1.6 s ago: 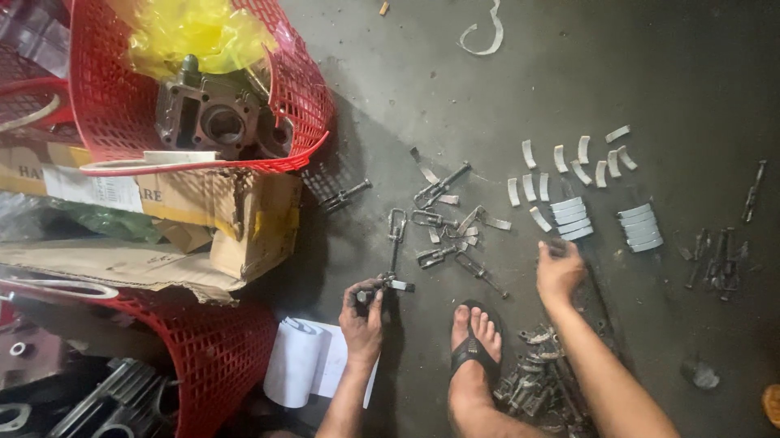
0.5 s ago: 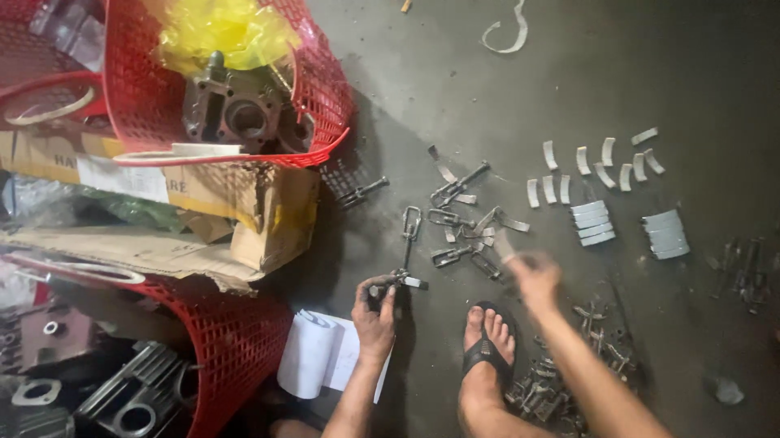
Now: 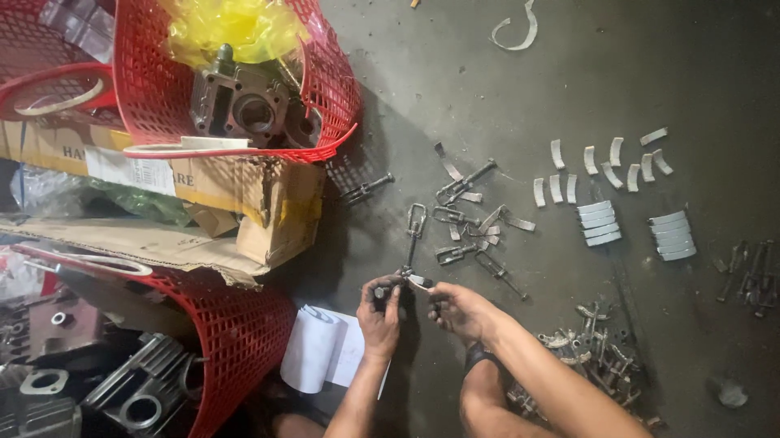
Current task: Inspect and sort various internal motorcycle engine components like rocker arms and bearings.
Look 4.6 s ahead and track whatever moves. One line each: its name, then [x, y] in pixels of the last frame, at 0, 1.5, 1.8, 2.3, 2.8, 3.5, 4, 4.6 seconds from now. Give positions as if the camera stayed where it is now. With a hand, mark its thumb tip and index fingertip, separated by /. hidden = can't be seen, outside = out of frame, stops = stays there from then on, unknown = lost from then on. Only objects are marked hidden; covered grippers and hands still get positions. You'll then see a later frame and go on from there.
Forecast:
metal screw clamp with loop frame: [392, 286] [392, 281] [392, 279] [397, 277] [412, 283] [404, 317] outside outside
curved metal clutch shoe: [420, 281] [421, 279] [415, 279] [413, 277] [399, 278] [392, 310] outside outside
left hand: [395, 288]/[388, 281] [396, 284]/[389, 276] [395, 280]/[390, 269] [398, 281]/[394, 261] [416, 286]/[369, 264] [405, 319]/[384, 289] outside outside
right hand: [432, 290]/[431, 299] [444, 283]/[447, 273] [428, 291]/[428, 268] [415, 288]/[414, 261] [416, 293]/[414, 274] [430, 322]/[436, 305] outside outside

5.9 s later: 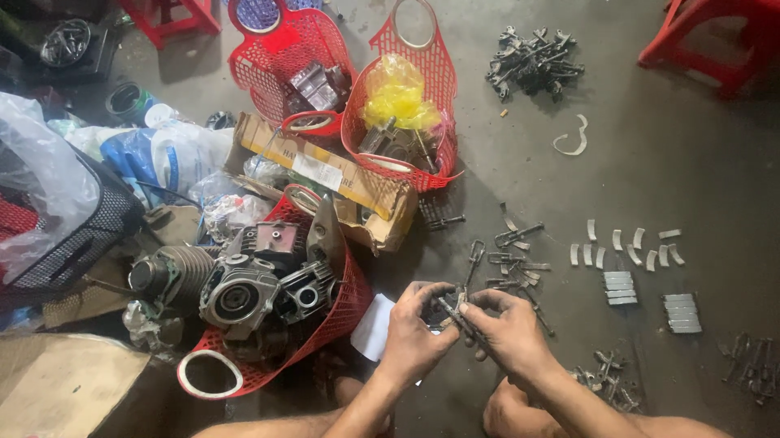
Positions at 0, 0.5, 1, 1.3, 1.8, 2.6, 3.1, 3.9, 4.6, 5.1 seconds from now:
metal screw clamp with loop frame: [457, 318] [458, 317] [457, 312] [451, 303] [448, 303] [444, 299] [452, 300] [455, 305] [451, 305] [457, 309]
curved metal clutch shoe: [444, 308] [444, 307] [437, 295] [430, 287] [428, 285] [423, 283] [435, 289] [440, 291] [439, 295] [438, 300]
left hand: [456, 323]/[452, 290] [455, 324]/[451, 288] [440, 314]/[436, 277] [434, 307]/[427, 265] [435, 307]/[427, 265] [427, 301]/[422, 264] [432, 307]/[429, 266] [443, 309]/[438, 271] [439, 314]/[438, 277] [443, 318]/[440, 281]
right hand: [464, 307]/[463, 306] [463, 306]/[463, 303] [472, 341]/[484, 318] [474, 329]/[477, 311] [468, 327]/[477, 319] [466, 317]/[470, 311] [473, 321]/[472, 323] [471, 326]/[477, 319] [472, 313]/[469, 334] [467, 334]/[475, 331]

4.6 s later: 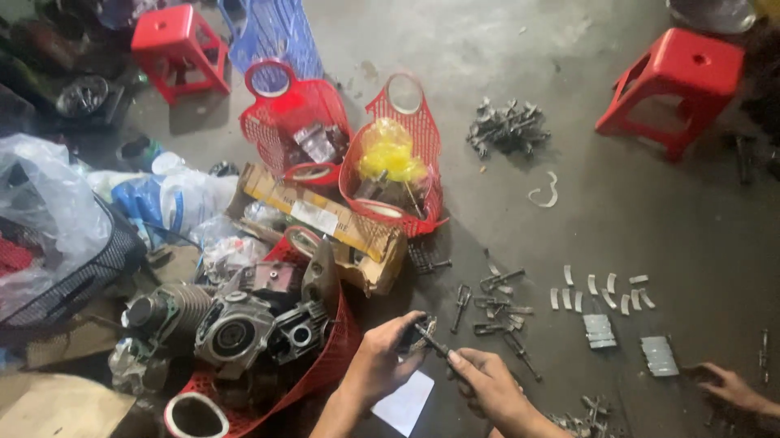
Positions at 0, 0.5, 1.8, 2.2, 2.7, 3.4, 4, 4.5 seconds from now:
metal screw clamp with loop frame: [435, 343] [440, 347] [438, 356] [437, 356] [429, 365] [435, 369] [433, 374] [433, 366]
curved metal clutch shoe: [423, 332] [423, 338] [422, 341] [421, 340] [411, 357] [424, 355] [426, 355] [420, 351]
left hand: [424, 351]/[422, 315] [427, 355]/[424, 319] [436, 353]/[422, 296] [435, 352]/[421, 295] [419, 355]/[422, 311] [422, 369]/[425, 336] [424, 376]/[439, 335] [420, 373]/[421, 350]
right hand: [455, 352]/[453, 374] [451, 373]/[458, 370] [455, 391]/[456, 367] [452, 391]/[455, 366] [447, 385]/[445, 378] [450, 394]/[451, 372] [438, 415]/[445, 410] [449, 398]/[458, 380]

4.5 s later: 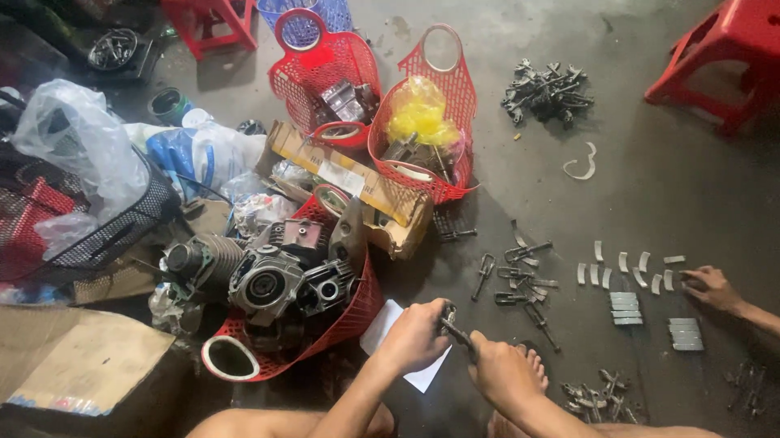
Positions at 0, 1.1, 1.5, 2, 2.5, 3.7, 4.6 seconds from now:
metal screw clamp with loop frame: [456, 332] [464, 332] [459, 310] [450, 315] [448, 291] [481, 328] [471, 309]
curved metal clutch shoe: [445, 316] [449, 317] [435, 299] [427, 309] [421, 287] [460, 322] [443, 301]
metal screw clamp with long bolt: [541, 326] [541, 326] [541, 326] [529, 328] [554, 302] [513, 321] [520, 314]
left hand: [443, 338]/[445, 316] [452, 342]/[454, 307] [444, 313]/[443, 282] [441, 323]/[433, 298] [440, 305]/[431, 277] [468, 341]/[491, 327] [463, 320]/[466, 297]
right hand: [469, 363]/[479, 347] [476, 365]/[480, 356] [543, 284]/[544, 265] [520, 324]/[541, 312] [571, 277]/[567, 283] [498, 321]/[513, 310] [507, 290]/[515, 300]

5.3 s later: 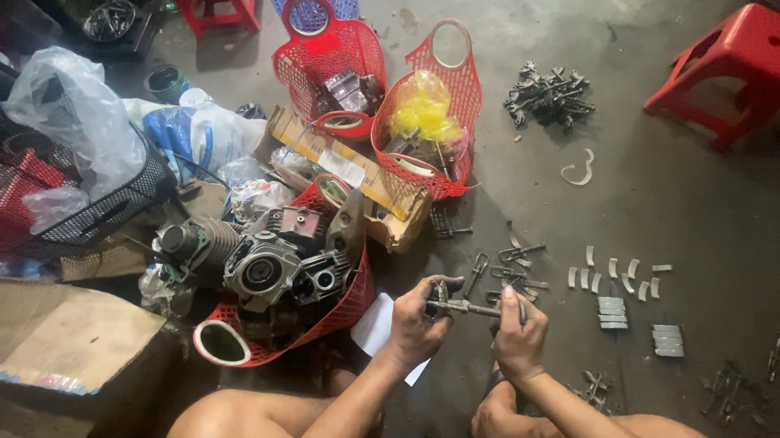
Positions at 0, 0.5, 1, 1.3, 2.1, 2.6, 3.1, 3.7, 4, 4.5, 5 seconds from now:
metal screw clamp with loop frame: [464, 307] [465, 301] [466, 305] [480, 295] hidden hidden hidden hidden hidden hidden hidden
curved metal clutch shoe: [439, 298] [444, 293] [437, 294] [459, 277] hidden hidden hidden hidden hidden hidden hidden
metal screw clamp with long bolt: [518, 308] [515, 309] [508, 337] [523, 319] hidden hidden hidden hidden [518, 289] [528, 299] [538, 310]
dark metal screw clamp: [453, 232] [453, 232] [453, 232] [453, 232] [453, 232] [453, 232] [448, 228] [466, 296] [475, 266] [482, 275] [488, 291]
metal screw clamp with loop frame: [478, 268] [478, 268] [478, 268] [478, 268] [478, 268] [478, 268] [478, 268] [478, 268] [473, 253] stops
left hand: [446, 310]/[454, 280] [447, 316]/[442, 267] [397, 259]/[452, 255] [404, 253]/[431, 241] [471, 269]/[466, 262] [456, 229]/[457, 212] [452, 228]/[451, 221] [473, 287]/[476, 285] [486, 267]/[481, 258] [491, 261]/[492, 256] [496, 261]/[496, 262]
right hand: [509, 293]/[498, 312] [505, 294]/[505, 320] [494, 305]/[487, 330] [508, 314]/[504, 298] [531, 351]/[540, 354] [510, 334]/[524, 343] outside [527, 312]/[525, 315] [519, 282]/[515, 279] [519, 303]/[532, 293] [509, 296]/[514, 293]

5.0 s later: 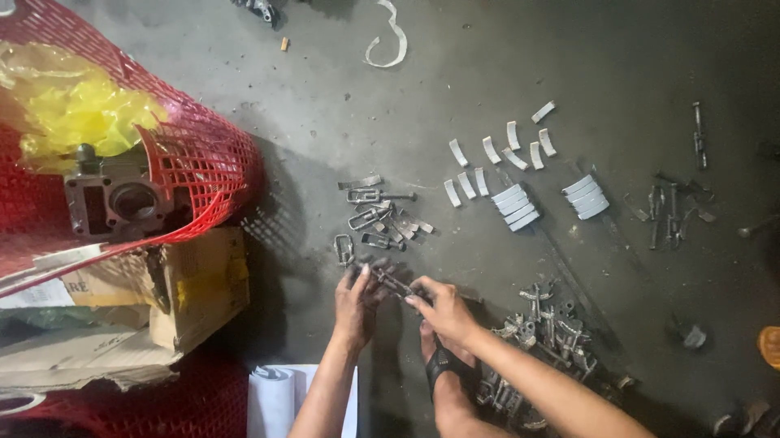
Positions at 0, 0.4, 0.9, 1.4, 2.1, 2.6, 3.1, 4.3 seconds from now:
dark metal screw clamp: [390, 282] [369, 280] [364, 283] [373, 278] stops
curved metal clutch shoe: hidden hidden [563, 219] [498, 251] [396, 274] [396, 276] [396, 275] [388, 276]
curved pale lining strip: [452, 192] [452, 192] [452, 192] [452, 192] [452, 192] [452, 192] [452, 192] [401, 276]
left hand: [366, 269]/[368, 265] [360, 277]/[353, 272] [352, 286]/[346, 272] [349, 280]/[348, 270] [361, 279]/[356, 267] stops
right hand: [410, 300]/[414, 288] [514, 236]/[521, 227] [545, 223]/[551, 206] [513, 266]/[517, 250] [415, 282]/[415, 265] [414, 282]/[417, 260] [448, 212]/[462, 208] [411, 274]/[410, 285]

